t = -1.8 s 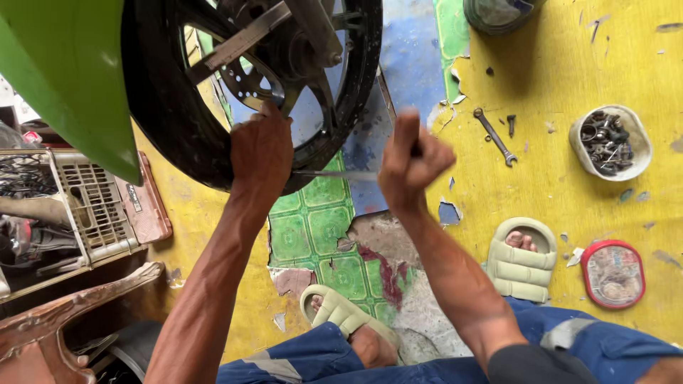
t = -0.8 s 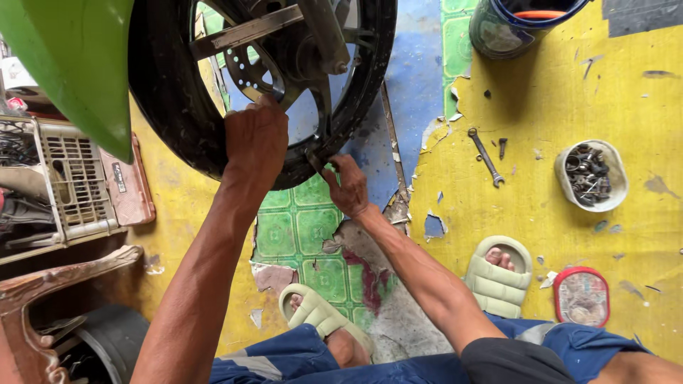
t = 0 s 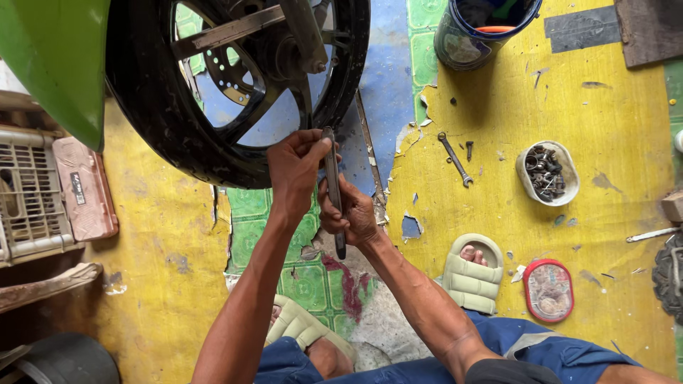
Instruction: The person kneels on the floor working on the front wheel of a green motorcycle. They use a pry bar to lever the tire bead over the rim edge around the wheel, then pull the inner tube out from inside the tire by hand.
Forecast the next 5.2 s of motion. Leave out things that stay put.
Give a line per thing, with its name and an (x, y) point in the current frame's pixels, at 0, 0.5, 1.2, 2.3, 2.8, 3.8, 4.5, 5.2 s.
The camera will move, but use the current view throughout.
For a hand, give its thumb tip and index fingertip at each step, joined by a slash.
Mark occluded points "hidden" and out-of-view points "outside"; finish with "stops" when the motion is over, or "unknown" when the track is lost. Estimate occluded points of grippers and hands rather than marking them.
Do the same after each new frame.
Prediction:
black motorcycle front wheel with tire: (256, 53) (256, 53) (256, 53) (256, 53) (249, 64) (238, 66) (233, 71) (231, 74)
shiny steel tire lever: (334, 192) (330, 209) (331, 211) (325, 175) (311, 198) (311, 207) (314, 211) (329, 198)
left hand: (325, 141)/(326, 137) (332, 135)/(329, 152) (321, 137)/(329, 155) (314, 163)/(320, 172) (283, 173)/(266, 164) (298, 189)/(276, 166) (302, 193)/(280, 167) (293, 185)/(274, 170)
right hand: (347, 175)/(325, 189) (341, 187)/(322, 203) (342, 189)/(325, 202) (334, 204)/(326, 204) (328, 219)/(325, 201) (320, 230)/(323, 212) (319, 230)/(322, 213) (340, 222)/(341, 197)

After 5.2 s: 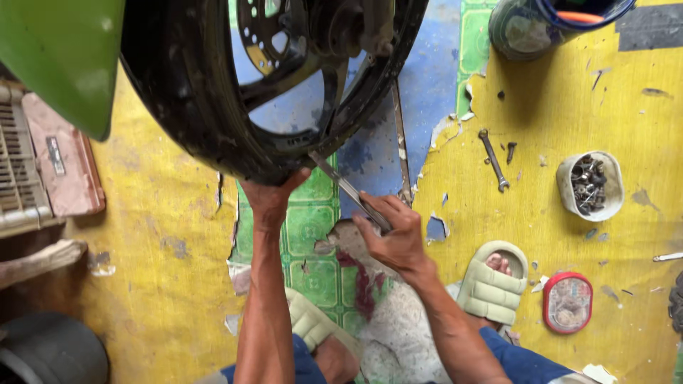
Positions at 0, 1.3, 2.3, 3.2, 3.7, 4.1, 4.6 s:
black motorcycle front wheel with tire: (280, 48) (281, 38) (271, 42) (276, 47) (277, 34) (281, 32) (282, 22)
shiny steel tire lever: (348, 190) (317, 178) (347, 174) (352, 174) (346, 103) (324, 127) (332, 140)
left hand: (307, 171)/(286, 151) (261, 149)/(223, 132) (297, 164)/(261, 137) (297, 171)/(262, 137) (291, 164)/(261, 137) (259, 151)/(227, 128) (236, 124)/(208, 105)
right hand: (359, 217)/(362, 190) (333, 189)/(332, 196) (364, 193)/(361, 174) (386, 200)/(384, 180) (379, 71)/(386, 58) (361, 116)/(356, 109) (342, 146)/(342, 156)

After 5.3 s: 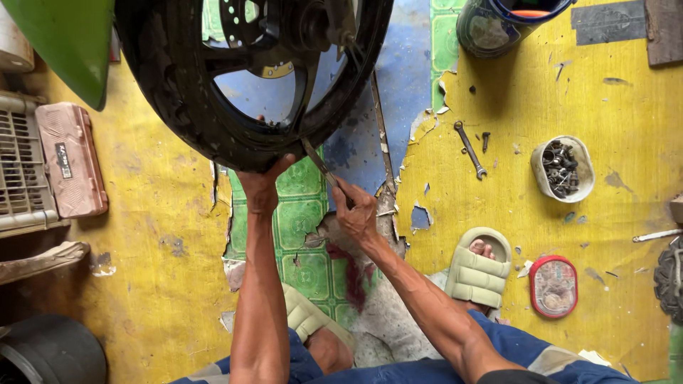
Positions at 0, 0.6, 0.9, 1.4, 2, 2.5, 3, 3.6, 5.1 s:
black motorcycle front wheel with tire: (261, 43) (265, 33) (270, 35) (268, 32) (269, 32) (274, 33) (267, 37) (278, 34) (269, 35)
shiny steel tire lever: (322, 171) (320, 169) (345, 150) (331, 103) (303, 134) (332, 119) (318, 183) (294, 183) (314, 119)
left hand: (294, 160)/(265, 131) (291, 165)/(274, 144) (294, 167)/(272, 142) (297, 166)/(275, 145) (244, 144)/(209, 117) (232, 138)/(184, 109) (275, 153)/(238, 135) (264, 148)/(245, 135) (280, 164)/(233, 138)
right hand: (335, 187)/(334, 175) (330, 178)/(329, 169) (374, 164)/(369, 155) (352, 86)/(352, 69) (326, 130)/(332, 124) (350, 121)/(355, 129) (329, 192)/(320, 209) (305, 203)/(299, 213) (346, 40)/(347, 47)

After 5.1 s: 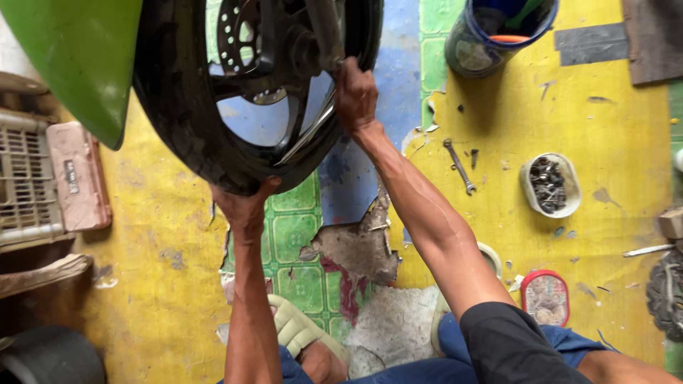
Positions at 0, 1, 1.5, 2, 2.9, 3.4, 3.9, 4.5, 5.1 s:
black motorcycle front wheel with tire: (267, 59) (265, 60) (252, 59) (243, 54) (240, 53) (248, 54) (246, 59) (249, 64) (253, 71)
flat steel tire lever: (318, 119) (318, 119) (333, 112) (418, 128) (443, 120) (418, 113) (320, 194) (313, 199) (308, 194)
shiny steel tire lever: (309, 137) (325, 153) (356, 111) (395, 141) (432, 132) (433, 122) (431, 128) stops
left hand: (277, 179)/(232, 155) (237, 155)/(189, 128) (221, 145)/(177, 126) (202, 144)/(169, 128) (201, 141)/(169, 127) (198, 172)/(162, 152) (249, 168)/(201, 153) (271, 180)/(241, 156) (273, 182)/(254, 166)
right hand: (340, 61)/(341, 68) (324, 154)/(322, 167) (335, 99)/(327, 115) (383, 143)/(382, 155) (418, 131)/(424, 142) (404, 133)/(407, 139) (308, 205)/(311, 192) (316, 209)/(314, 200) (315, 208)/(315, 201)

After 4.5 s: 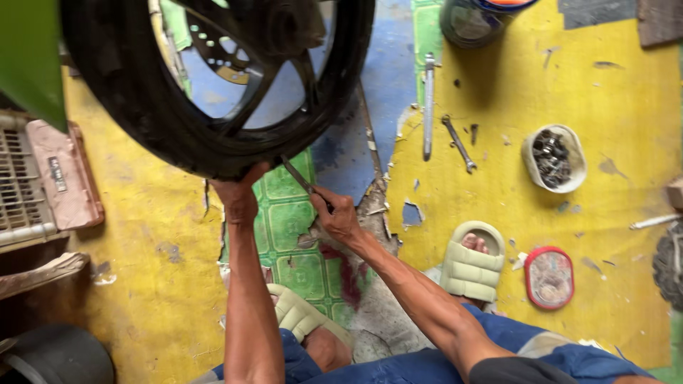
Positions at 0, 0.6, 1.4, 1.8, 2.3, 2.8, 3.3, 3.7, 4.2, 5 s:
black motorcycle front wheel with tire: (233, 45) (237, 53) (243, 57) (248, 61) (255, 49) (240, 52) (252, 38) (245, 44) (254, 45) (229, 52)
flat steel tire lever: (306, 186) (306, 184) (302, 178) (337, 168) (346, 79) (337, 130) (443, 79) (357, 140) (371, 154) (442, 113)
left hand: (265, 168)/(232, 145) (266, 170)/(245, 154) (275, 171)/(255, 155) (280, 174)/(254, 147) (280, 178)/(258, 154) (261, 143)/(208, 155) (256, 126)/(212, 153) (264, 156)/(208, 150) (280, 171)/(244, 145) (259, 165)/(234, 155)
right hand: (313, 195)/(310, 186) (312, 195)/(311, 188) (304, 183)/(302, 172) (363, 183)/(363, 164) (379, 50)/(389, 58) (358, 147)/(367, 153) (460, 92)/(466, 87) (384, 143)/(378, 138) (393, 161)/(398, 160) (432, 125)/(450, 132)

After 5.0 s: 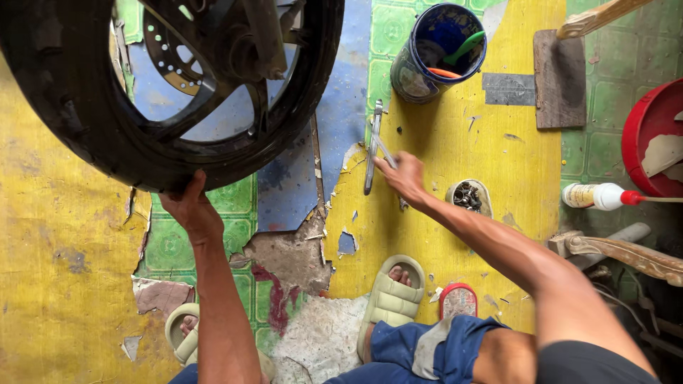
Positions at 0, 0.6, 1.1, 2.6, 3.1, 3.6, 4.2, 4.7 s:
black motorcycle front wheel with tire: (187, 55) (189, 47) (175, 47) (192, 71) (191, 75) (208, 70) stops
flat steel tire lever: (386, 153) (353, 148) (426, 173) (459, 131) stops
shiny steel tire lever: (374, 147) (363, 165) (420, 183) (463, 115) stops
left hand: (200, 174)/(173, 159) (199, 174)/(168, 159) (193, 175)/(167, 163) (272, 122)/(246, 119) (273, 121)/(245, 114) (270, 126)/(239, 109) (232, 140)/(205, 111) (294, 177)/(273, 141)
right hand: (376, 161)/(391, 170) (359, 166)/(368, 174) (417, 190)/(410, 199) (299, 144)/(293, 125) (296, 163)/(295, 140) (292, 171)/(292, 154) (271, 179)/(264, 145) (311, 140)/(298, 110)

